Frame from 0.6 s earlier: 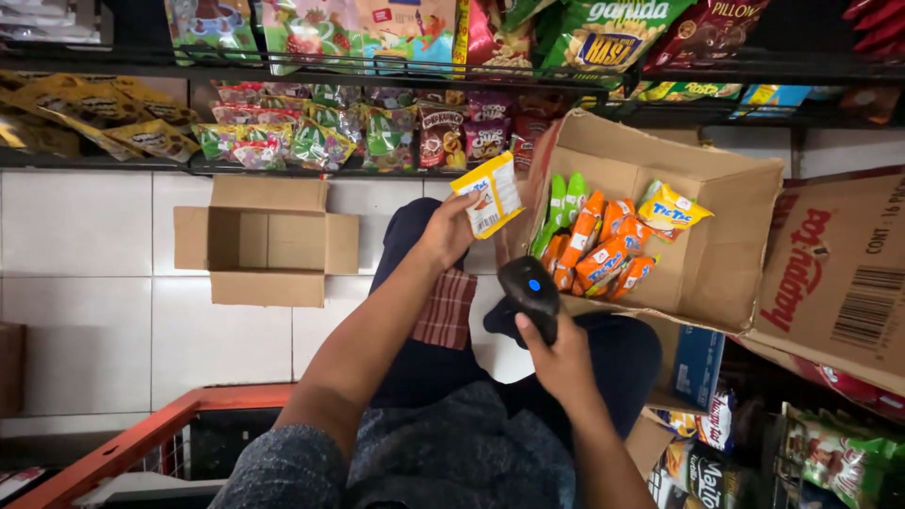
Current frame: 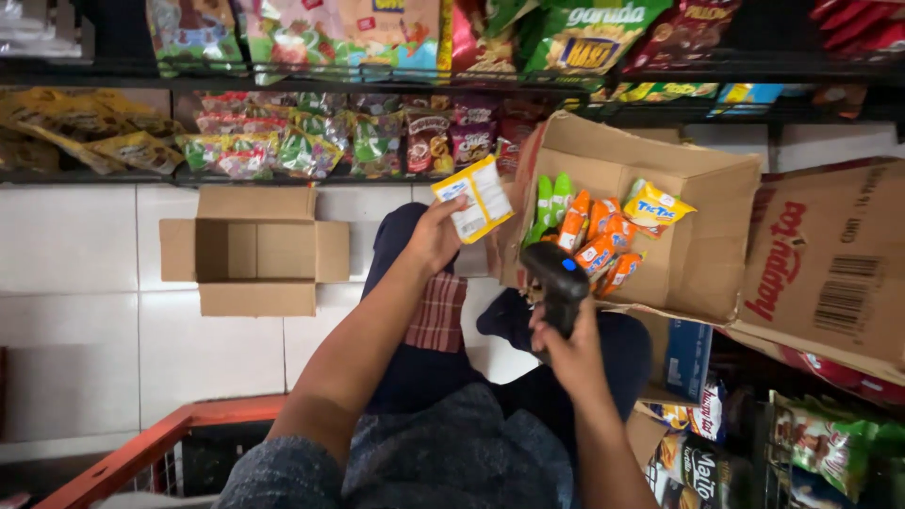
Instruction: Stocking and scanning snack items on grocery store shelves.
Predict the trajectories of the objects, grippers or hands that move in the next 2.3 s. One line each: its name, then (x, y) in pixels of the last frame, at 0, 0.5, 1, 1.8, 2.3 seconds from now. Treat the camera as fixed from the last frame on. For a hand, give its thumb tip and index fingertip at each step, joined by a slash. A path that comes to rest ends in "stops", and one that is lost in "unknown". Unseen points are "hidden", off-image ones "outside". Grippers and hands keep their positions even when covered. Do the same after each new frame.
yellow and white TicTac snack packet: (474, 199) (475, 195) (503, 205) (673, 224) outside
black handheld barcode scanner: (557, 283) (803, 76) (761, 53) hidden hidden
left hand: (462, 199)/(474, 184) (428, 182)/(477, 172) (473, 201)/(515, 185) (661, 235)/(663, 214) (828, 119)/(887, 53)
right hand: (538, 318)/(559, 283) (754, 133)/(810, 93) (739, 65)/(772, 46) (635, 260)/(684, 220) (765, 236)/(800, 199)

